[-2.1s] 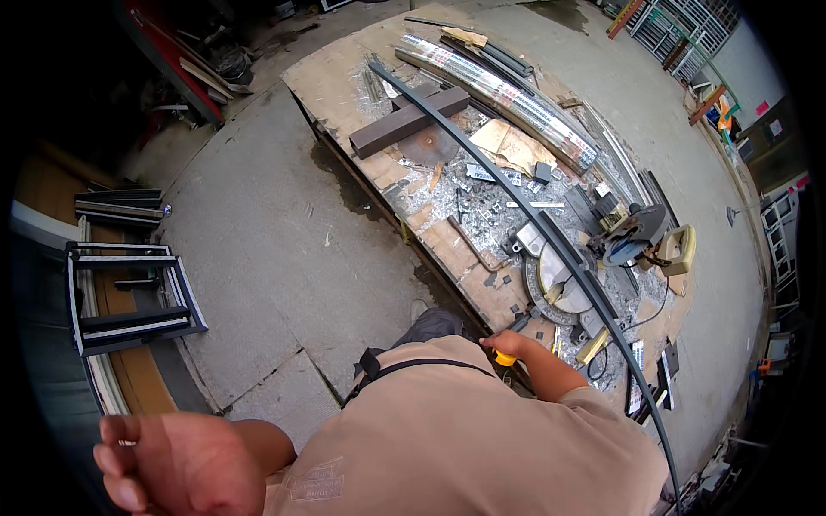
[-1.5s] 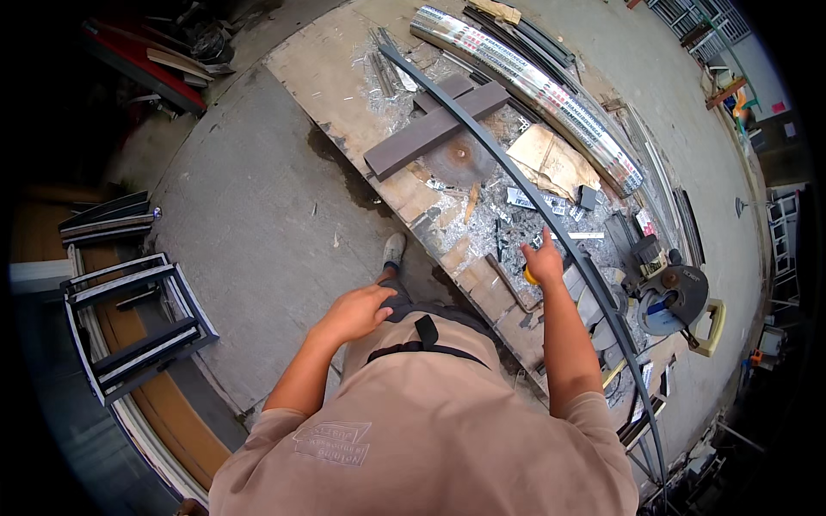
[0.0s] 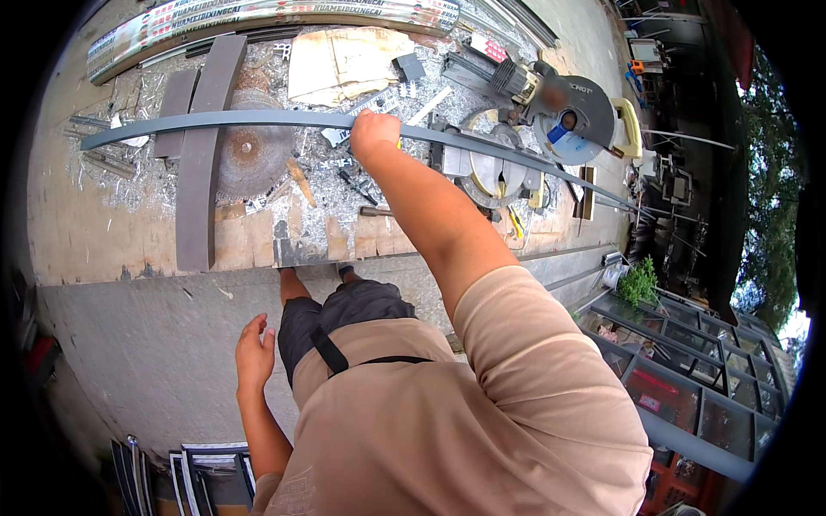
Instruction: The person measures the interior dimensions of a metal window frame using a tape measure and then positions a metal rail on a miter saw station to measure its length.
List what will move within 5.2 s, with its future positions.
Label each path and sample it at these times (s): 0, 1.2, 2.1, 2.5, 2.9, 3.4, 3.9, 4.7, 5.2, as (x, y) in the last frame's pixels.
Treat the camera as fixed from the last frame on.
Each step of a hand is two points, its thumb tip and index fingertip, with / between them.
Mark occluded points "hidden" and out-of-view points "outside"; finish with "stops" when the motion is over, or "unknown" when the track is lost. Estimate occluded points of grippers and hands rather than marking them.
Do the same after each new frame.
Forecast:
yellow tape measure: hidden (410, 137) (428, 218) (435, 253) (572, 215) (626, 174) (627, 172) (622, 171) (621, 167)
long dark gray metal rail: (381, 126) (407, 89) (425, 106) (392, 126) (392, 126) (392, 126) (376, 139) (374, 148) (383, 136)
left hand: (268, 333)/(262, 317) (278, 328)/(269, 316) (282, 322)/(274, 311) (293, 303)/(286, 291) (351, 245)/(344, 234) (403, 178)/(396, 169) (435, 156)/(425, 146) (419, 154)/(412, 146) (423, 152)/(409, 147)
right hand: (364, 128)/(370, 124) (376, 127)/(391, 112) (381, 146)/(396, 103) (420, 225)/(428, 207) (586, 184)/(584, 180) (630, 137)/(627, 139) (626, 139)/(617, 140) (627, 139)/(617, 137) (625, 135)/(615, 134)

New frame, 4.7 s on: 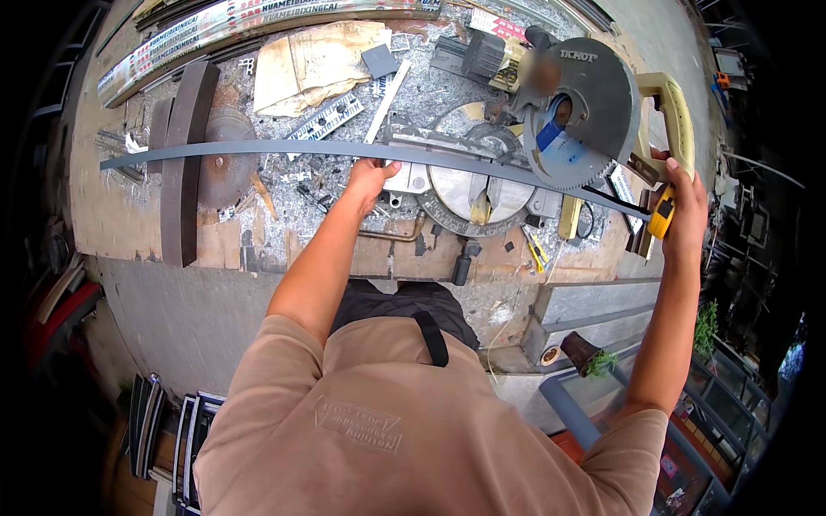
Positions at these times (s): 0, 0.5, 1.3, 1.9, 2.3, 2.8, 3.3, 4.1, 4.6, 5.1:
yellow tape measure: (661, 213) (662, 205) (658, 208) (665, 206) (676, 194) (681, 197) (679, 198) stops
long dark gray metal rail: (381, 151) (389, 139) (388, 137) (398, 134) (341, 126) (347, 130) (306, 139) stops
long brown rectangular metal tube: (182, 161) (182, 161) (182, 161) (182, 161) (182, 161) (182, 161) (182, 161) (176, 162) (171, 159) (172, 148)
left hand: (400, 165)/(397, 155) (404, 163)/(396, 155) (402, 164)/(393, 154) (410, 159)/(393, 150) (343, 121)/(342, 133) (343, 122)/(347, 128) (300, 144)/(282, 141) (183, 201)/(153, 195) (180, 198)/(149, 191) (184, 180)/(152, 176)
right hand: (673, 160)/(660, 154) (671, 153)/(659, 149) (669, 154)/(661, 157) (673, 146)/(661, 148) (682, 139)/(673, 146) (686, 144)/(676, 147) (686, 147)/(675, 148) stops

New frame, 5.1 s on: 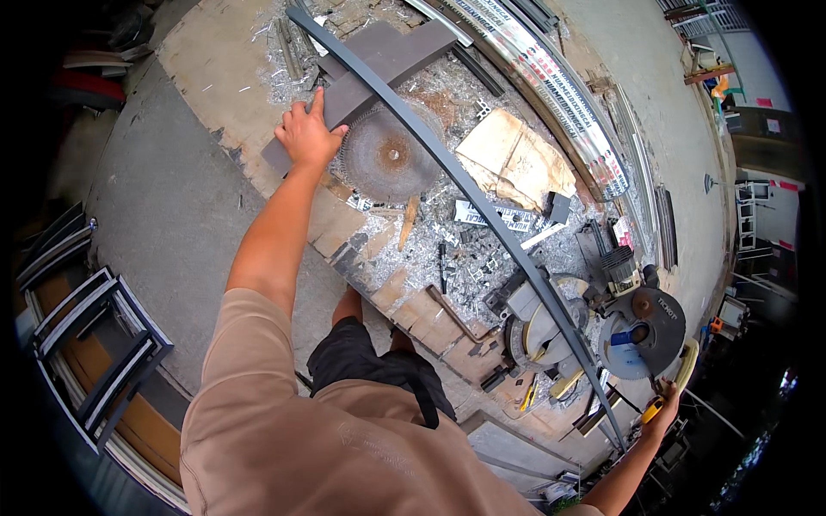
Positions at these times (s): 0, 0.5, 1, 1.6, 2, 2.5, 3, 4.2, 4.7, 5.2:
yellow tape measure: (652, 409) (651, 411) (652, 413) (655, 411) (658, 408) (655, 409) (655, 408) (650, 402) (647, 402) (544, 438)
long dark gray metal rail: (501, 230) (501, 230) (501, 230) (501, 230) (485, 212) (493, 226) (493, 226) (513, 250) (510, 245) (521, 259)
left hand: (344, 129)/(323, 90) (337, 128)/(322, 85) (313, 138)/(295, 96) (420, 158)/(435, 131) (445, 164)/(461, 155) (338, 126)/(333, 87) (306, 153)/(286, 110) (502, 245)/(513, 234) (503, 237)/(503, 235) (480, 230)/(501, 216)
right hand: (677, 385)/(667, 382) (676, 388)/(667, 385) (677, 388)/(667, 382) (680, 386)/(672, 379) (681, 384)/(673, 378) (679, 386)/(671, 381) (678, 385)/(670, 379) (676, 376)/(666, 376) (675, 376)/(665, 374) (562, 410)/(561, 406)

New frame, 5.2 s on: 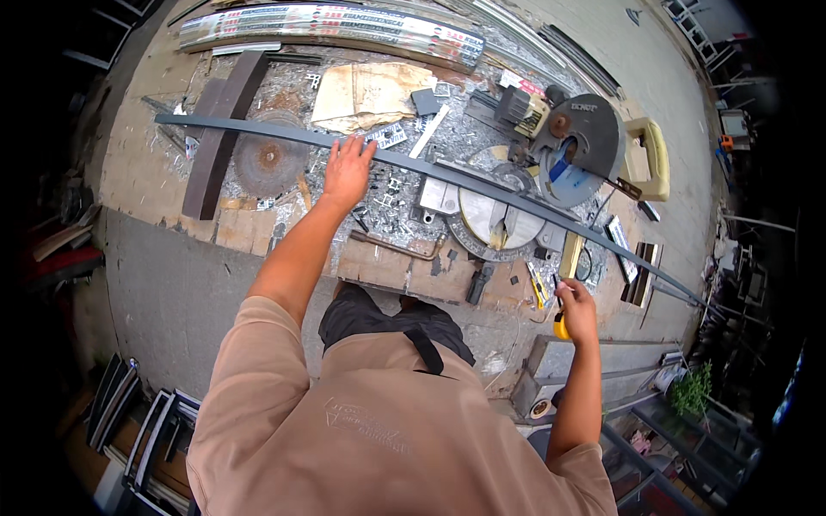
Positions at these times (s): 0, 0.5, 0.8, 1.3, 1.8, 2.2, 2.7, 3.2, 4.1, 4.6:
yellow tape measure: (561, 326) (451, 427) (471, 388) (504, 338) (491, 338) (544, 318) (467, 334) (447, 341) (463, 382) (461, 380)
long dark gray metal rail: (413, 164) (429, 158) stops
left hand: (361, 163)/(373, 142) (401, 191)/(414, 168) (451, 303)/(460, 292) (491, 325)/(494, 316) (476, 332)/(475, 322) (563, 392)/(576, 364) outside outside outside (472, 385)/(477, 368)
right hand: (561, 287)/(562, 285) (449, 401)/(448, 415) (472, 363)/(469, 363) (497, 320)/(487, 281) (469, 324)/(453, 293) (470, 307)/(463, 288) (448, 309)/(446, 297) (420, 312)/(422, 296) (448, 359)/(442, 342) (488, 343)/(452, 320)

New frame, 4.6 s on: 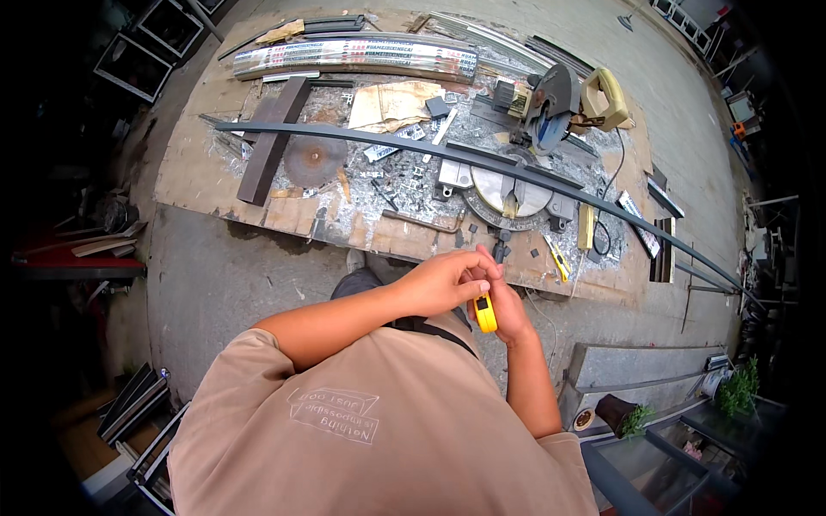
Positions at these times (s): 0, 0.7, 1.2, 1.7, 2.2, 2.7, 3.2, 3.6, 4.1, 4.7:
yellow tape measure: (485, 313) (348, 260) (326, 279) (292, 273) (256, 270) (166, 353) (152, 400) (140, 396) (117, 404) (110, 443)
left hand: (489, 291)/(493, 276) (333, 242)/(332, 229) (248, 337)/(244, 337) (259, 389)/(260, 386) (215, 412)/(216, 409) (194, 419)/(197, 415) (174, 445)/(174, 436) (170, 453)/(171, 445) (190, 495)/(190, 491) outside
right hand: (504, 264)/(472, 257) (335, 214)/(336, 216) (307, 280)/(316, 281) (296, 273)/(298, 267) (257, 270)/(258, 266) (166, 367)/(169, 360) (160, 412)/(163, 405) (150, 405)/(152, 399) (129, 400)/(129, 397) (113, 424)/(111, 420)

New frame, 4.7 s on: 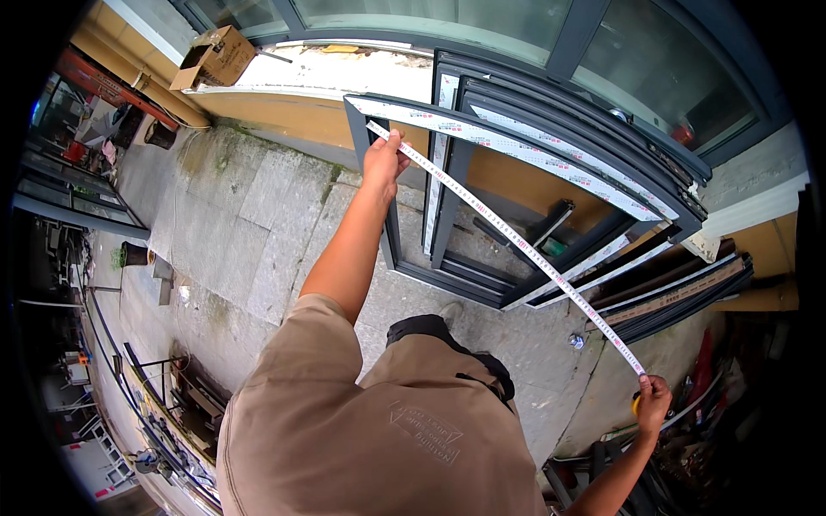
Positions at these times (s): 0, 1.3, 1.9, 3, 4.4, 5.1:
yellow tape measure: (638, 404) (664, 438) hidden hidden (180, 308) (185, 339)
dark gray window frame with handle and white tape: (497, 213) (499, 206) (452, 274) (256, 484) (287, 501) (289, 501)
left hand: (395, 131)/(404, 137) (492, 130)/(485, 130) (377, 292)/(424, 265) outside outside outside
right hand: (646, 378)/(646, 385) (658, 418)/(657, 421) (586, 322)/(589, 326) (423, 318)/(436, 319) (190, 320)/(190, 313) (195, 348)/(196, 342)

